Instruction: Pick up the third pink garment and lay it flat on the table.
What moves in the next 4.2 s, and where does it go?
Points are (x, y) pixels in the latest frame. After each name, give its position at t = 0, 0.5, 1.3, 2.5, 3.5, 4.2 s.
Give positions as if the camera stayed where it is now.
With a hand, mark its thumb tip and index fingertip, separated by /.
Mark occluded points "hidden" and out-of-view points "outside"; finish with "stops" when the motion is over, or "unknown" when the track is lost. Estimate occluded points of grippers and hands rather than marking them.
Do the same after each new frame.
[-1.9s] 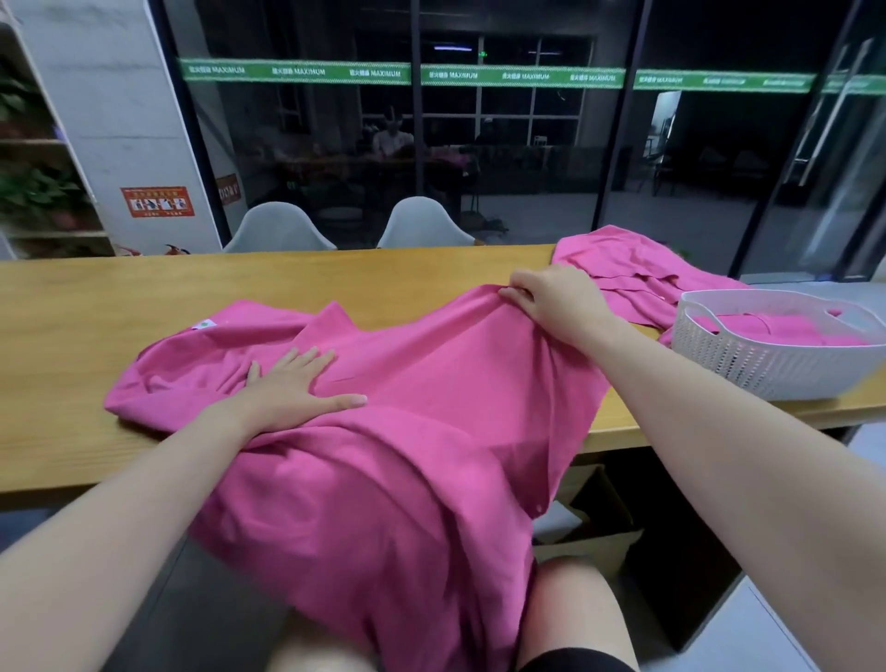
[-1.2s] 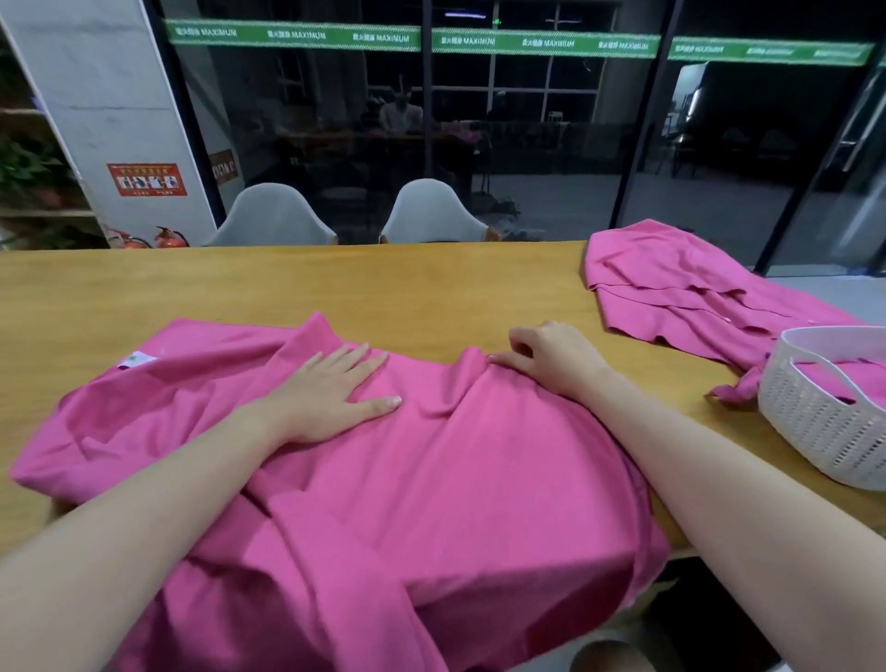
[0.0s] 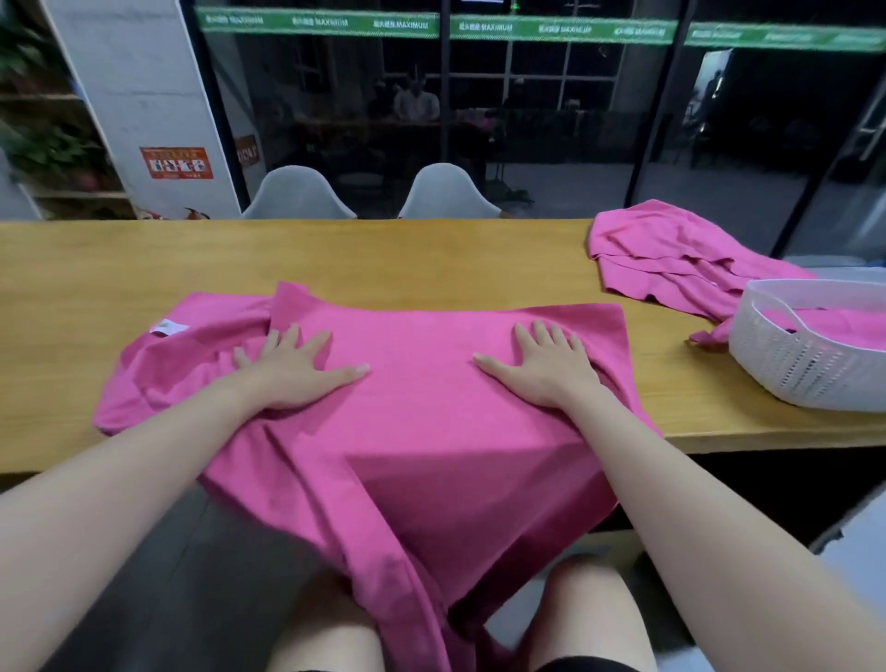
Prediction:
large pink cloth garment: (395, 457) (436, 424) (442, 417) (427, 435) (363, 449) (364, 435)
left hand: (366, 367)/(326, 332) (394, 307)/(361, 284) (334, 339)/(290, 311) (197, 398)/(154, 374) (22, 437)/(53, 413) (160, 355)/(141, 328)
right hand: (478, 355)/(521, 325) (486, 289)/(508, 269) (356, 322)/(377, 297) (360, 353)/(374, 319) (333, 366)/(325, 338) (330, 338)/(319, 316)

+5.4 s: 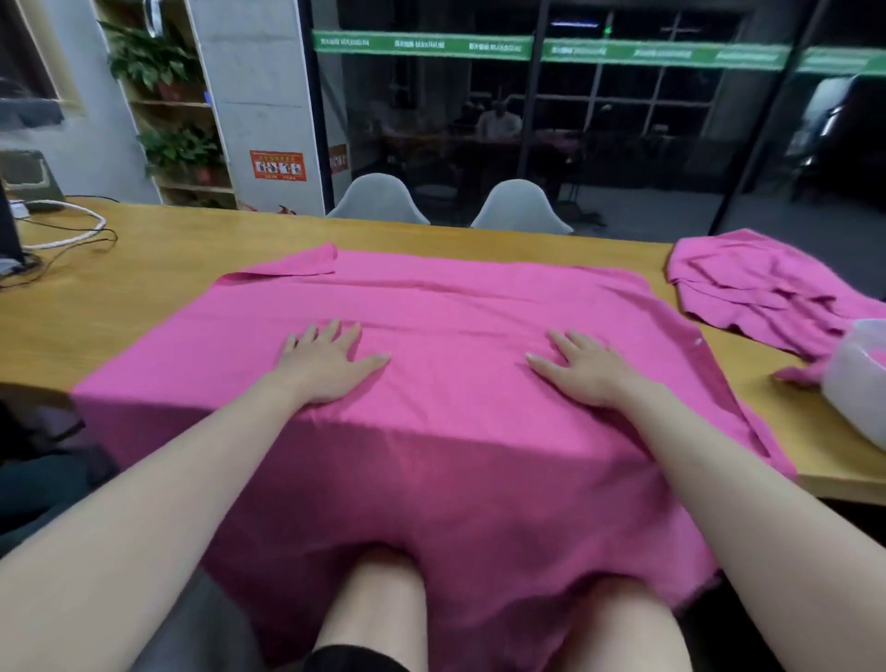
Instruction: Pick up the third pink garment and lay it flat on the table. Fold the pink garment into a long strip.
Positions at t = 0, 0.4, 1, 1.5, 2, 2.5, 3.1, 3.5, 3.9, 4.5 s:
large pink cloth garment: (443, 457) (457, 436) (464, 342) (447, 370) (447, 409) (445, 373) (458, 320) (455, 313) (430, 341) (448, 344)
left hand: (387, 354)/(356, 322) (401, 325)/(375, 300) (428, 271)/(409, 257) (388, 307)/(371, 298) (390, 377)/(362, 338) (403, 332)/(379, 302) (421, 281)/(401, 262) (416, 279)/(392, 272) (379, 336)/(352, 309) (379, 350)/(347, 317)
right hand: (528, 359)/(551, 332) (529, 331)/(549, 310) (524, 270)/(541, 261) (514, 312)/(523, 296) (510, 396)/(530, 351) (501, 344)/(523, 315) (497, 291)/(515, 274) (499, 281)/(515, 272) (478, 344)/(497, 317) (515, 356)/(540, 327)

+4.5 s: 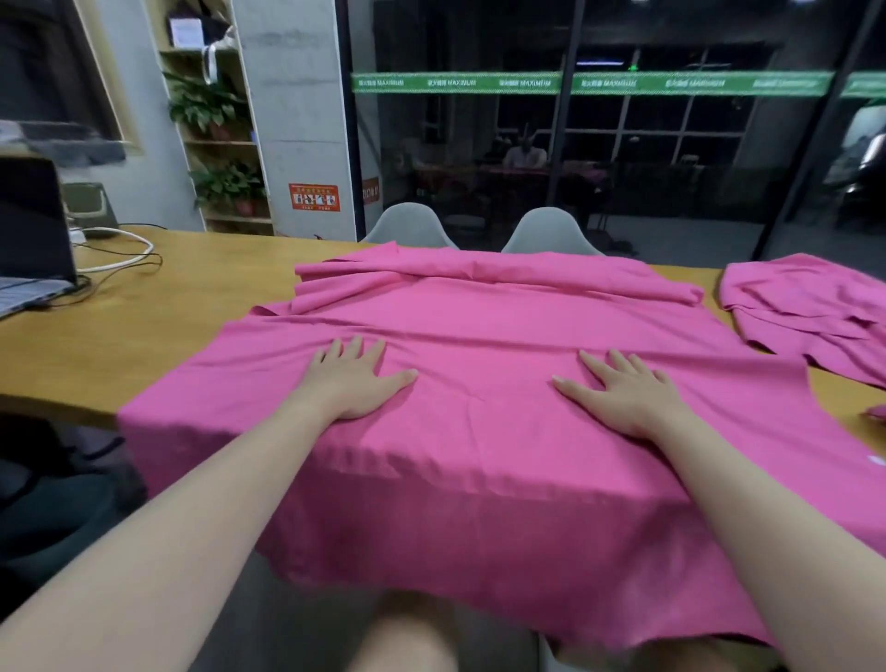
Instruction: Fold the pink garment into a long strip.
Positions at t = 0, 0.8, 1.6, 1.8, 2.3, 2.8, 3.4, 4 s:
large pink cloth garment: (485, 367) (485, 344) (495, 326) (498, 335) (495, 315) (491, 315) (485, 303) (490, 298)
left hand: (412, 372)/(380, 338) (439, 310)/(415, 289) (413, 382)/(392, 347) (412, 393)/(386, 354) (425, 358)/(400, 327) (399, 389)/(398, 384) (381, 339)/(376, 353) (406, 331)/(391, 338)
right hand: (558, 381)/(583, 351) (547, 315)/(565, 299) (573, 383)/(585, 353) (573, 408)/(591, 374) (563, 367)/(582, 342) (586, 415)/(585, 408) (598, 371)/(601, 372) (578, 348)/(584, 354)

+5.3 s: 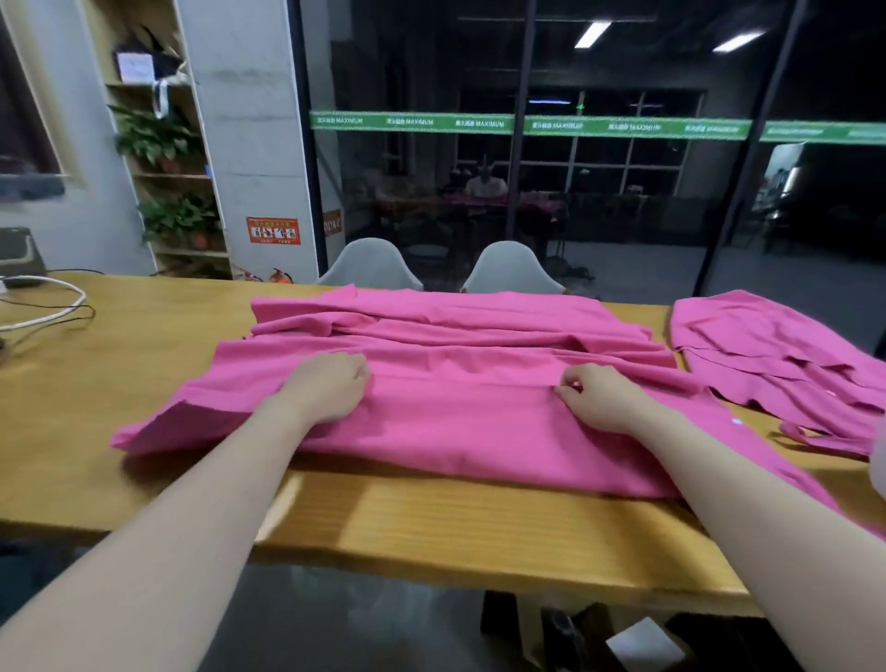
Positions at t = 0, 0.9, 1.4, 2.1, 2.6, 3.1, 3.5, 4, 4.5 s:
large pink cloth garment: (457, 367) (461, 398) (462, 406) (461, 399) (465, 454) (475, 441) (459, 401) (460, 413) (456, 463)
left hand: (359, 366)/(355, 378) (354, 421)/(343, 438) (337, 389)/(331, 410) (365, 387)/(356, 402) (345, 438)/(328, 459) (333, 392)/(338, 400) (355, 383)/(345, 394) (356, 390)/(349, 405) (337, 440)/(326, 453)
right hand: (558, 387)/(567, 402) (562, 430)/(576, 438) (577, 408)/(588, 421) (557, 401)/(565, 405) (586, 458)/(595, 465) (602, 385)/(610, 395) (551, 389)/(562, 398) (556, 404)/(566, 412) (577, 454)/(589, 468)

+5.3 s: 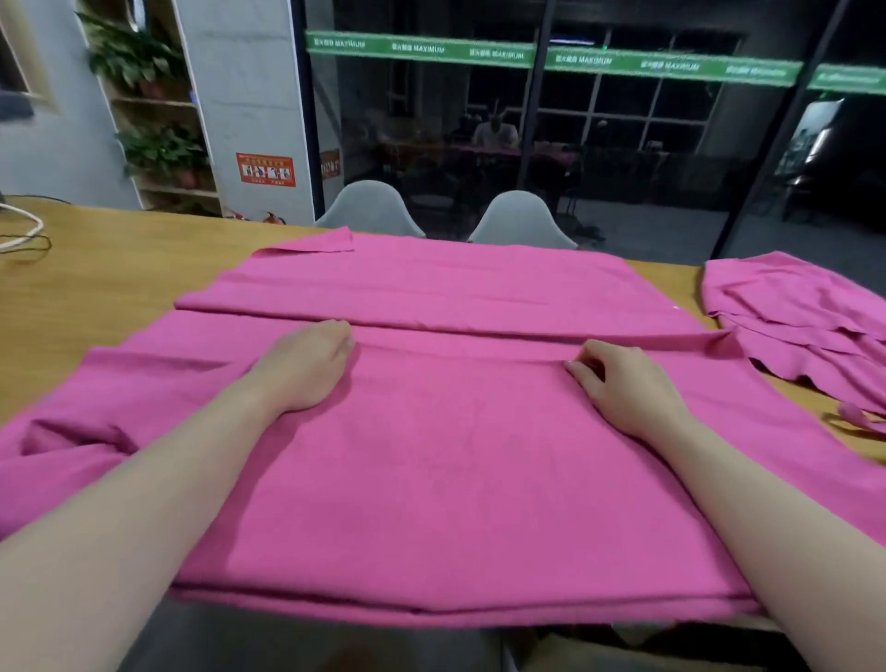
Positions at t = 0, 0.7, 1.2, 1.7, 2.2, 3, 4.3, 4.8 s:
large pink cloth garment: (457, 402) (467, 440) (461, 455) (465, 430) (472, 453) (475, 507) (469, 535) (466, 529)
left hand: (347, 340)/(337, 356) (328, 378)/(320, 400) (310, 386)/(303, 393) (348, 349)/(337, 363) (342, 372)/(329, 391) (315, 338)/(295, 367) (299, 456)/(282, 484) (315, 309)/(296, 340)
right hand: (571, 366)/(584, 377) (594, 407)/(610, 424) (611, 429)/(626, 446) (586, 375)/(599, 387) (597, 403)/(614, 419) (647, 385)/(662, 402) (638, 500)/(660, 519) (660, 381)/(680, 401)

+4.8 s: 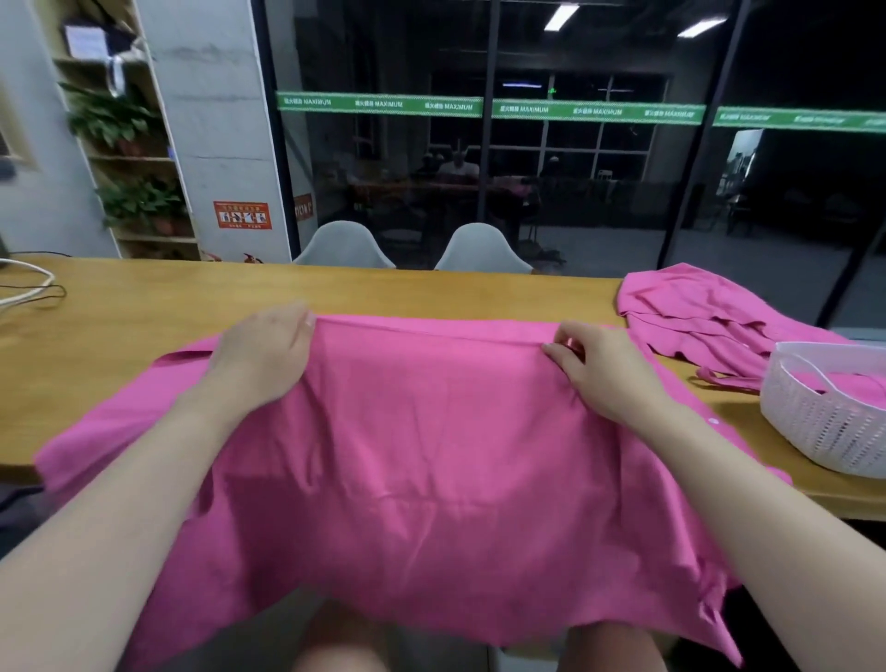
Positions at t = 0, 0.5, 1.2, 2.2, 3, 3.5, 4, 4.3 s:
large pink cloth garment: (422, 457) (428, 441) (430, 478) (433, 456) (440, 508) (440, 507) (440, 490) (439, 492)
left hand: (309, 315)/(296, 338) (340, 353)/(334, 368) (331, 382)/(320, 401) (342, 345)/(339, 359) (325, 407)/(318, 425) (324, 358)/(319, 373) (336, 375)/(333, 391) (351, 379)/(335, 387)
right hand: (545, 347)/(558, 358) (521, 361)/(533, 369) (532, 391)/(545, 398) (520, 351)/(530, 359) (543, 409)/(555, 419) (546, 389)/(558, 400) (531, 381)/(542, 387) (530, 382)/(544, 386)

